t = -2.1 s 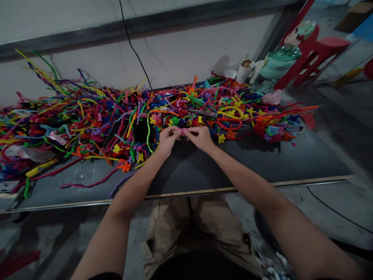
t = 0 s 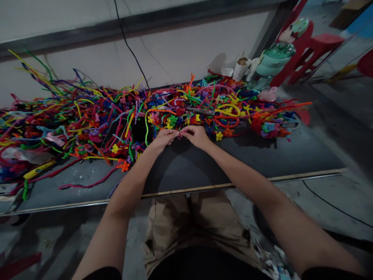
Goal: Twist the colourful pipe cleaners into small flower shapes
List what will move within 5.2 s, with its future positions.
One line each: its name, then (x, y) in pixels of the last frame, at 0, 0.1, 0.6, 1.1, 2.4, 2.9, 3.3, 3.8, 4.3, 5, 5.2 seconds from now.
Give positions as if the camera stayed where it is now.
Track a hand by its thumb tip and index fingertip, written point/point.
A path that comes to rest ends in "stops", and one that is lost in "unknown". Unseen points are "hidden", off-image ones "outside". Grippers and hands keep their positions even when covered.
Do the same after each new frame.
pink pipe cleaner flower: (180, 135) (180, 135) (182, 129) (181, 128) (181, 133) (183, 129) (181, 130) (188, 136) (187, 135) (181, 131) (180, 131)
left hand: (183, 134)/(179, 139) (183, 133)/(179, 138) (183, 129)/(181, 129) (180, 129)/(179, 130) (178, 135)/(179, 133) (182, 129)/(179, 135) (179, 128)/(179, 129) (188, 137)/(187, 135) (187, 138)/(187, 138) (177, 134)/(179, 134) (178, 135)/(180, 135)
right hand: (181, 135)/(179, 136) (180, 134)/(180, 135) (181, 129)/(181, 130) (181, 132)/(180, 133) (181, 133)/(182, 137) (181, 130)/(181, 134) (181, 131)/(179, 136) (188, 126)/(187, 128) (187, 128)/(184, 131) (187, 132)/(184, 131) (184, 133)/(182, 133)

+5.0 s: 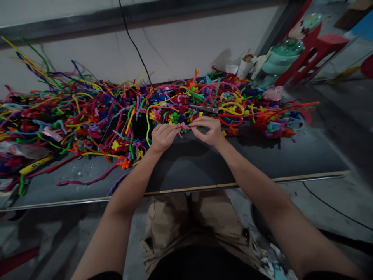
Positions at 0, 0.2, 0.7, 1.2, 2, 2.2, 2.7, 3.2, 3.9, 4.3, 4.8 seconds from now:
pink pipe cleaner flower: (184, 128) (183, 128) (184, 131) (185, 127) (189, 135) (191, 133) (185, 128) stops
left hand: (179, 131)/(181, 131) (180, 132)/(182, 132) (182, 131)/(182, 131) (186, 129)/(186, 127) (192, 133)/(189, 137) (194, 135)/(191, 138) (185, 126)/(186, 123) (185, 127)/(185, 127) (185, 125)/(183, 126) (184, 125)/(181, 129) (184, 127)/(185, 128)
right hand: (190, 128)/(187, 128) (187, 130)/(184, 130) (187, 128)/(187, 130) (188, 126)/(187, 129) (191, 129)/(186, 134) (191, 124)/(187, 127) (187, 130)/(186, 133) (185, 125)/(183, 130) stops

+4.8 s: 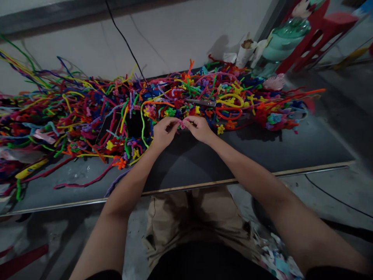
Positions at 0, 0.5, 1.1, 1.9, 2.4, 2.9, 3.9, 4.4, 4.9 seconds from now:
pink pipe cleaner flower: (182, 124) (182, 124) (182, 126) (181, 124) (179, 123) (178, 123) (183, 133) (177, 129) (181, 127)
left hand: (180, 124)/(181, 124) (178, 125)/(179, 124) (176, 124)/(180, 125) (180, 122)/(179, 124) (178, 122)/(177, 122) (176, 121)/(175, 120) (188, 133)/(185, 137) (180, 127)/(176, 135) (185, 129)/(183, 132)
right hand: (180, 122)/(184, 129) (181, 121)/(183, 129) (179, 125)/(184, 131) (179, 125)/(182, 131) (177, 129)/(177, 127) (184, 120)/(180, 122) (186, 121)/(183, 126) (186, 121)/(185, 124) (184, 123)/(181, 127)

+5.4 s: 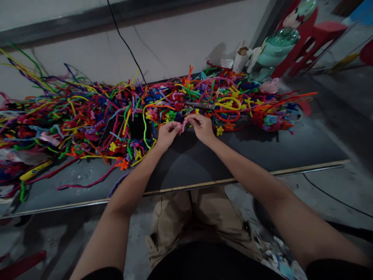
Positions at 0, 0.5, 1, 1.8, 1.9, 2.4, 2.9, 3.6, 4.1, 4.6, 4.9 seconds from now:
pink pipe cleaner flower: (182, 127) (179, 127) (180, 120) (187, 137) (186, 137) (183, 131) (185, 136) (181, 126) (186, 132) (182, 125) (182, 123)
left hand: (184, 125)/(181, 129) (183, 124)/(179, 129) (179, 121)/(178, 125) (181, 136)/(184, 138) (181, 136)/(182, 139) (182, 128)/(181, 131) (184, 133)/(182, 136) (180, 124)/(180, 128) (188, 131)/(185, 134) (181, 123)/(180, 127) (179, 122)/(179, 125)
right hand: (187, 118)/(183, 122) (184, 123)/(176, 126) (179, 122)/(176, 126) (187, 139)/(188, 142) (187, 139)/(187, 141) (183, 132)/(183, 134) (183, 138)/(185, 140) (191, 122)/(183, 123) (186, 122)/(185, 128) (183, 125)/(181, 127) (180, 125)/(179, 125)

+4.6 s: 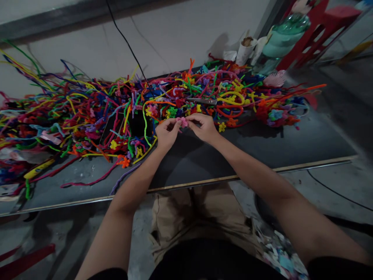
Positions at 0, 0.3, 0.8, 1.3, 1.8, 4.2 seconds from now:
pink pipe cleaner flower: (183, 122) (183, 120) (188, 131) (184, 126) (185, 125) (184, 120)
left hand: (182, 119)/(181, 124) (179, 118)/(180, 122) (182, 129)/(186, 130) (183, 126)/(182, 131) (182, 126)/(181, 126) (183, 121)/(182, 125)
right hand: (184, 121)/(182, 124) (181, 122)/(180, 122) (186, 134)/(187, 135) (187, 127)/(186, 128) (181, 123)/(186, 127) (199, 113)/(194, 107)

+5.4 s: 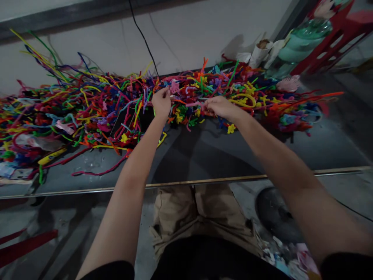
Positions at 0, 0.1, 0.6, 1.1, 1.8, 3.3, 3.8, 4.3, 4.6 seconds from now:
pink pipe cleaner flower: (174, 88) (170, 93) (175, 96) stops
long pink pipe cleaner: (201, 103) (202, 109) (208, 117) (210, 124) (209, 126) (210, 117) (213, 117) (205, 117) (200, 116)
left hand: (173, 87)/(172, 88) (176, 91)/(173, 87) (198, 117)/(199, 125) (156, 109)/(144, 103) unknown
right hand: (202, 108)/(203, 112) (202, 109)/(203, 115) (200, 113)/(199, 119) (199, 122)/(197, 126) (198, 124)/(197, 128) unknown

